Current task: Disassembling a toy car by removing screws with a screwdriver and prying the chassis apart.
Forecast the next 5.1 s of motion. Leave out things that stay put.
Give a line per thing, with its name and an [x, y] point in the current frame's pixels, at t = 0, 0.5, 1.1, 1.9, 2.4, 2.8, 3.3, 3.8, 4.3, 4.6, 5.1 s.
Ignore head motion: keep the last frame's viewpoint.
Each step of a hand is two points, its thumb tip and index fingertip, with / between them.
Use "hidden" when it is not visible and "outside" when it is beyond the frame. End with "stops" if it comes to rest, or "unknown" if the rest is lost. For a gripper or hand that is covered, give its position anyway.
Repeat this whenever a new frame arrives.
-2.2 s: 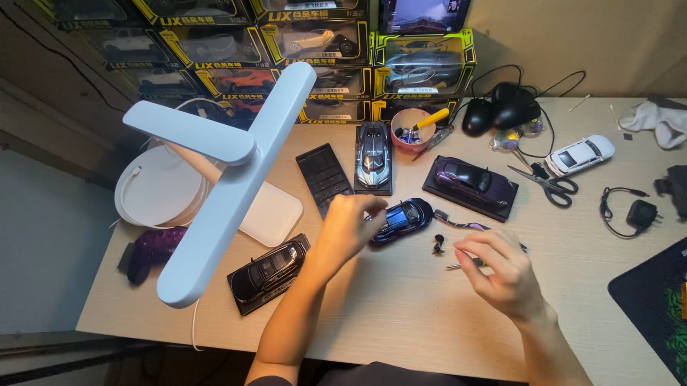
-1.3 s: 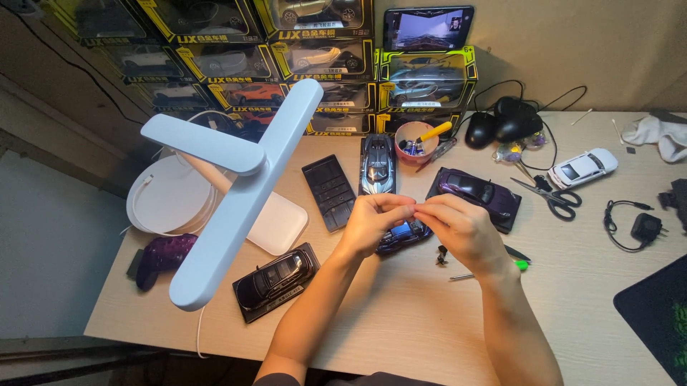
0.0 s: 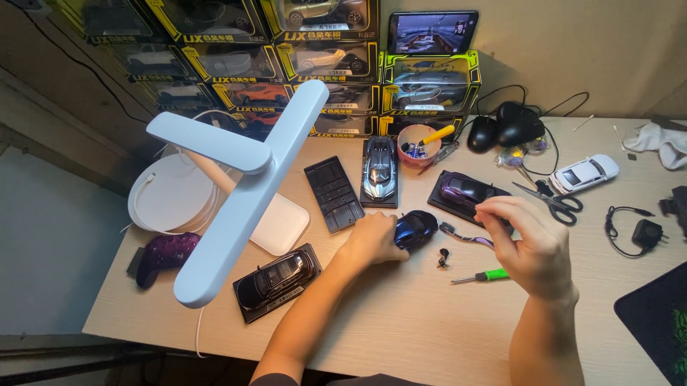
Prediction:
blue toy car with black underside: [408, 232] [421, 205] [418, 213] [418, 214] [424, 217] [421, 220] [418, 218] [420, 219] [403, 209] [384, 234] [396, 257]
left hand: [406, 258]/[386, 236] [404, 204]/[441, 209] [392, 199]/[441, 221] [397, 203]/[441, 215] [411, 210]/[438, 215] [398, 208]/[442, 222] [395, 204]/[443, 225] [396, 206]/[444, 226] [380, 195]/[425, 213] [367, 221]/[402, 235] [384, 231]/[413, 256]
right hand: [481, 211]/[483, 210] [471, 204]/[472, 211] [449, 211]/[447, 209] [443, 211]/[441, 207] [443, 214]/[443, 211] [440, 219]/[438, 198] [435, 219]/[431, 197] [436, 218]/[431, 196] [467, 212]/[467, 197] [446, 232]/[445, 226] [352, 206]/[352, 209]

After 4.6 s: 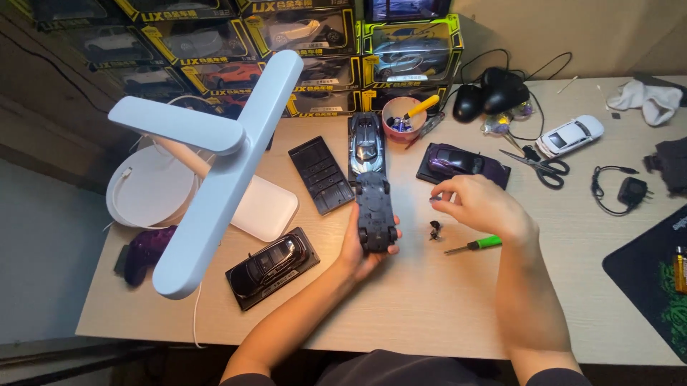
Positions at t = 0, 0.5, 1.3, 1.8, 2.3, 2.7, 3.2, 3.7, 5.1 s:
blue toy car with black underside: [375, 212] [389, 235] [389, 237] [390, 226] [393, 219] [395, 221] [394, 223] stops
left hand: [356, 200]/[392, 212] [374, 209]/[405, 232] [376, 210]/[404, 231] [375, 212]/[405, 230] [375, 204]/[409, 221] stops
right hand: [437, 204]/[435, 199] [340, 186]/[341, 190] [335, 194]/[336, 193] [391, 180]/[390, 173] [419, 177]/[417, 179] [403, 192]/[396, 193] [393, 193]/[389, 194] [387, 206]/[389, 204] [381, 212]/[392, 210]

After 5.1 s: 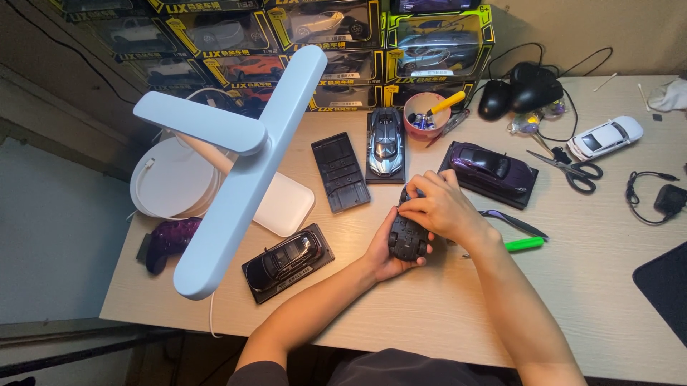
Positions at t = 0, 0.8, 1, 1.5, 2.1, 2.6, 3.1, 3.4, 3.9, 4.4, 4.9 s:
green-handled screwdriver: [515, 246] [515, 246] [515, 246] [515, 246] [515, 246] [515, 246] [515, 246] [508, 256] [524, 238] [443, 242] [453, 246]
right hand: [398, 214]/[410, 212] [402, 211]/[410, 211] [403, 212]/[415, 213] [405, 210]/[417, 218] [405, 210]/[411, 206] [402, 210]/[413, 195] [505, 235]/[500, 218] [519, 254]/[514, 243] [538, 218]/[527, 207] [465, 205]/[466, 188] [459, 205]/[459, 191]

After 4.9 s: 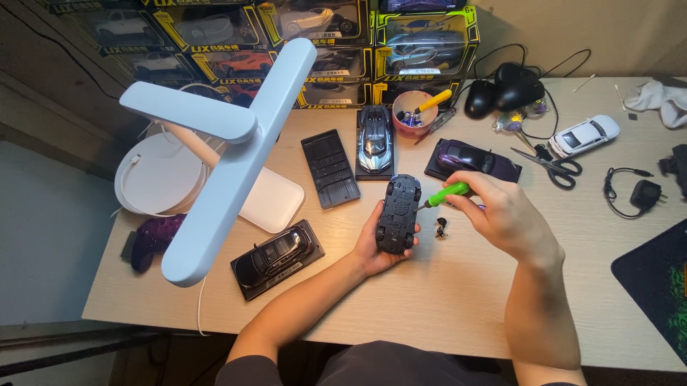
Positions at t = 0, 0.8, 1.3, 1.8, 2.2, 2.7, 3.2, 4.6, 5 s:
right hand: [448, 197]/[447, 183] [453, 205]/[459, 190] [452, 192]/[454, 186] [434, 197]/[448, 190] [436, 194]/[447, 181] [442, 195]/[472, 200] [448, 200]/[456, 190] [453, 197]/[458, 187] [448, 194]/[459, 187]

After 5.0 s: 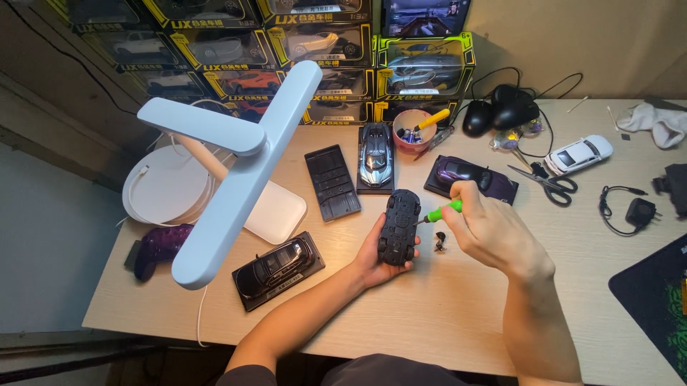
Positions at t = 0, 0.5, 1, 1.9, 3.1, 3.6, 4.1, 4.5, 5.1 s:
right hand: [446, 209]/[457, 202] [449, 210]/[457, 203] [445, 209]/[449, 200] [447, 211]/[457, 205] [444, 214]/[464, 211] [438, 223]/[452, 205] stops

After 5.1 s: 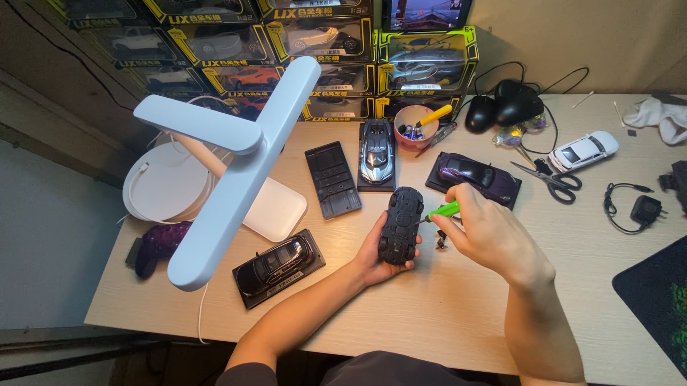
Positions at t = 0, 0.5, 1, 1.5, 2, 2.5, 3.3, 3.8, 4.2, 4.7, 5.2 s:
green-handled screwdriver: [441, 212] [440, 213] [440, 215] [441, 214] [440, 213] [436, 218] [445, 216] [439, 217] [445, 213] [445, 217] [452, 226]
right hand: [438, 221]/[450, 202] [445, 218]/[450, 208] [442, 211]/[461, 210] [442, 206]/[465, 210] [445, 210]/[460, 210] [435, 217]/[453, 214] [444, 218]/[457, 201] [438, 225]/[445, 210] [436, 218]/[456, 201] [434, 215]/[469, 218] [458, 222]/[467, 216]

